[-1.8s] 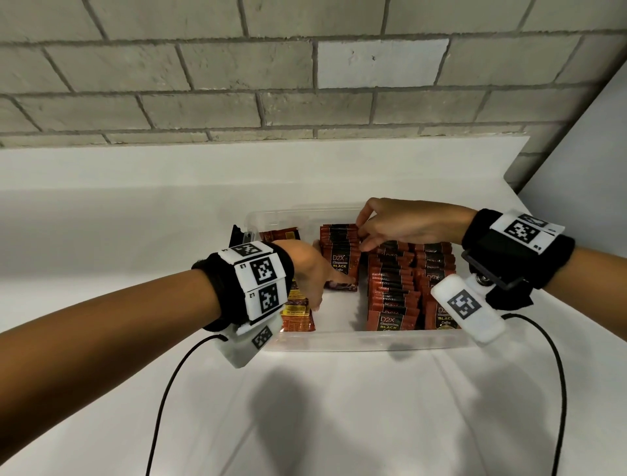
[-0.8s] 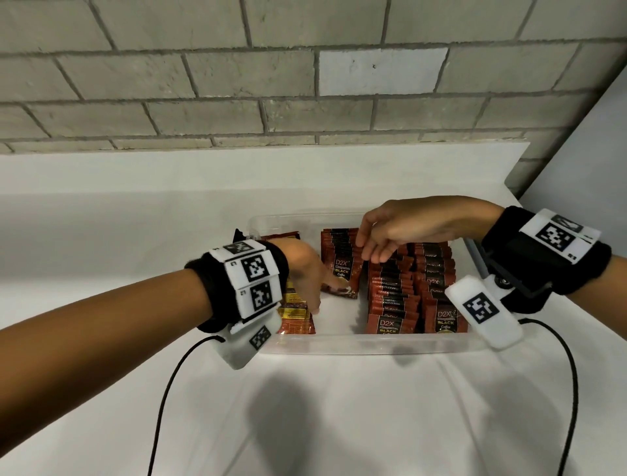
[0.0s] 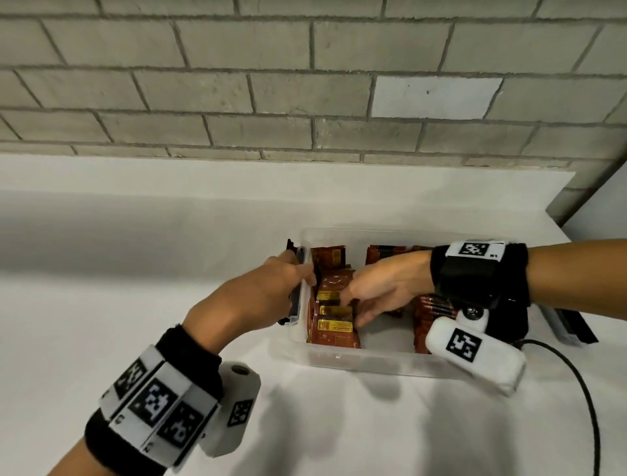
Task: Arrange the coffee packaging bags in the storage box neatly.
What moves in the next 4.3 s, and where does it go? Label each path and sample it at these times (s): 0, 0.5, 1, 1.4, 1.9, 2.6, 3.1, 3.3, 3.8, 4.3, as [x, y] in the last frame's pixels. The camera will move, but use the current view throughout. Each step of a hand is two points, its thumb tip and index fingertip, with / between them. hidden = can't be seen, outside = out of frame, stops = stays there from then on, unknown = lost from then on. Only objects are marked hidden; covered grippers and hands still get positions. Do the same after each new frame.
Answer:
bunch of red coffee sachets: [334, 288] [333, 285] [330, 289] [327, 284] [333, 257] [417, 279] [448, 303] [454, 318] [465, 322] [469, 330]
left hand: [287, 291]/[320, 279] [286, 292]/[319, 275] [285, 292]/[318, 277] [282, 292]/[316, 280] [289, 288]/[315, 270] [437, 314]/[459, 240] [489, 357]/[492, 300] [464, 327]/[468, 295] [472, 360]/[473, 310] [471, 373]/[467, 324]
right hand: [341, 309]/[333, 310] [340, 289]/[341, 293] [325, 280]/[327, 285] [308, 265]/[312, 279] [330, 247]/[332, 258] [444, 234]/[414, 282] [469, 309]/[447, 271] [488, 296]/[465, 275] [526, 333]/[523, 346] [510, 333]/[519, 315]

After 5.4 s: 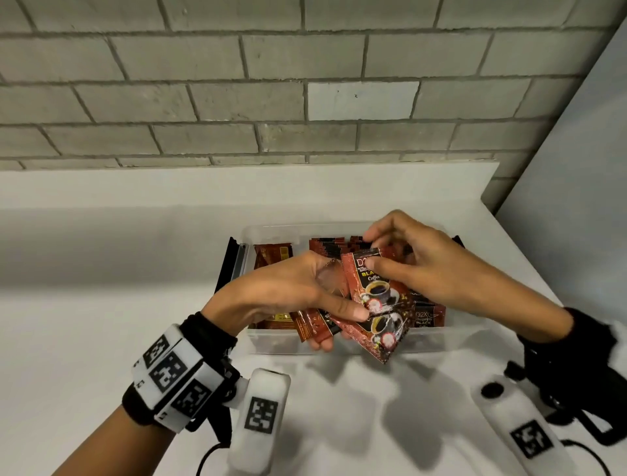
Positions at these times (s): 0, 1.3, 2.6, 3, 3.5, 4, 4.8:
bunch of red coffee sachets: [369, 304] [361, 274] [355, 279] [347, 263] [328, 264] [348, 278] [361, 275]
left hand: [364, 318]/[366, 309] [355, 264]/[345, 236] [329, 265]/[321, 231] [321, 261]/[304, 231] [314, 254]/[318, 239] [341, 272]/[339, 253] [352, 283]/[346, 244]
right hand: [361, 260]/[360, 239] [389, 272]/[386, 256] [380, 281]/[370, 262] [409, 276]/[394, 259] [438, 230]/[433, 212] [401, 292]/[381, 276] [378, 266]/[379, 240]

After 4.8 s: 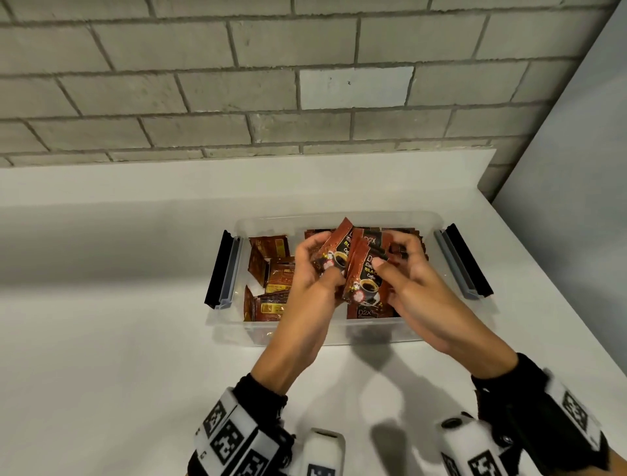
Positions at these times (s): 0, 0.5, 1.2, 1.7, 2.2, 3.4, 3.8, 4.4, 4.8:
bunch of red coffee sachets: [356, 265] [354, 263] [319, 200] [319, 287] [319, 282] [326, 276] [323, 274] [323, 285] [316, 284]
left hand: [347, 273]/[340, 234] [369, 287]/[334, 213] [321, 221]/[311, 198] [293, 289]/[306, 284] [319, 306]/[324, 296] [335, 300]/[302, 262] [336, 293]/[298, 258] [324, 282]/[306, 262] [289, 279]/[307, 294]
right hand: [373, 256]/[373, 230] [366, 259]/[362, 210] [317, 216]/[311, 183] [326, 298]/[323, 279] [318, 275]/[312, 235] [348, 246]/[347, 242] [337, 259]/[342, 265] [334, 244]/[334, 254] [355, 197]/[345, 206]

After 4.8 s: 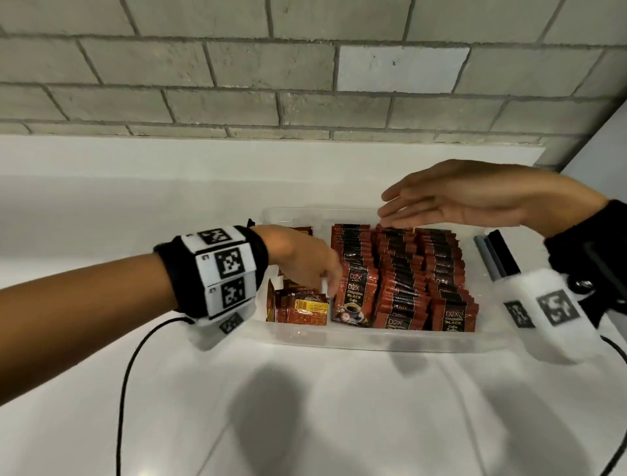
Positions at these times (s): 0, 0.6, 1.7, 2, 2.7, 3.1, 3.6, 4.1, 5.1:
bunch of red coffee sachets: [355, 292] [361, 305] stops
bunch of red coffee sachets: [302, 305] [299, 309] [345, 229] [367, 254] [387, 266] [382, 278] [393, 281] stops
left hand: [316, 278]/[334, 295] [299, 309]/[320, 307] [346, 234]/[355, 221] [367, 266]/[378, 235] [371, 281]/[359, 249] [344, 235]/[407, 254] [384, 283]/[395, 262] [380, 285]/[372, 258] [363, 262]/[365, 251]
right hand: [400, 196]/[385, 204] [366, 253]/[364, 249] [368, 231]/[370, 210] [394, 246]/[397, 223] [406, 277]/[402, 263] [390, 297]/[392, 288] [415, 275]/[419, 241] [440, 274]/[424, 252] [419, 270]/[415, 248]

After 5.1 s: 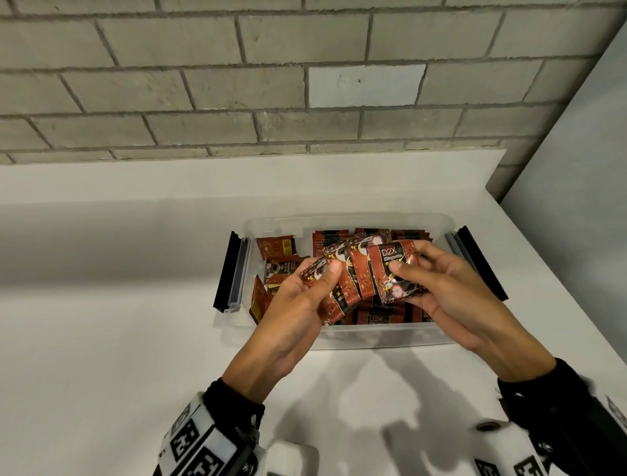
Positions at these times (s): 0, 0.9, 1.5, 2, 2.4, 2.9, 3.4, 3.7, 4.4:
bunch of red coffee sachets: [361, 274] [357, 246] [347, 235] [328, 216] [330, 308] [330, 302] [336, 296] [334, 299] [329, 297]
left hand: [337, 262]/[341, 252] [332, 246]/[322, 240] [352, 257]/[346, 213] [337, 242]/[342, 231] [296, 305]/[299, 307] [290, 321]/[334, 323] [294, 318]/[334, 314] [290, 324]/[338, 322] [300, 324]/[344, 319]
right hand: [390, 267]/[387, 247] [396, 253]/[371, 245] [360, 232]/[351, 187] [323, 231]/[323, 202] [337, 325]/[327, 303] [335, 316]/[308, 267] [384, 310]/[382, 292] [363, 294]/[365, 286] [347, 294]/[349, 294]

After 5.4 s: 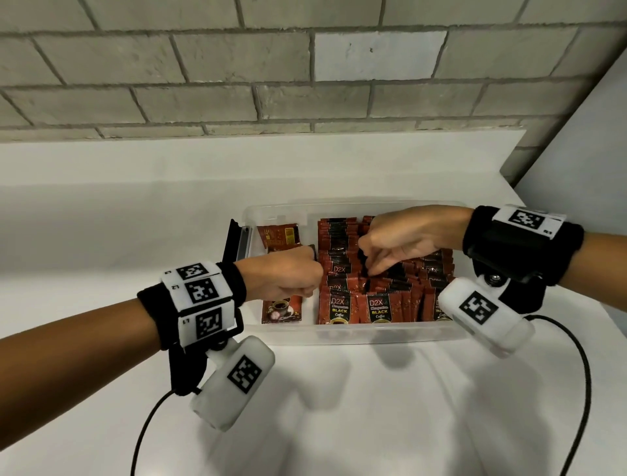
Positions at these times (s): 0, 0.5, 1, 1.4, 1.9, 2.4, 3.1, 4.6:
single red coffee sachet: [379, 308] [379, 308] [379, 308] [379, 308] [382, 309] [394, 306] [422, 300] [288, 282]
left hand: [304, 294]/[323, 283] [307, 282]/[326, 270] [299, 293]/[332, 284] [303, 296]/[337, 288] [305, 305]/[335, 294] [310, 315]/[331, 293] [305, 303]/[326, 295] [276, 254]/[274, 245]
right hand: [363, 257]/[359, 249] [366, 248]/[357, 248] [365, 250]/[354, 250] [366, 261]/[355, 258] [376, 305]/[366, 293] [403, 309]/[393, 291] [431, 290]/[434, 284] [326, 265]/[319, 262]

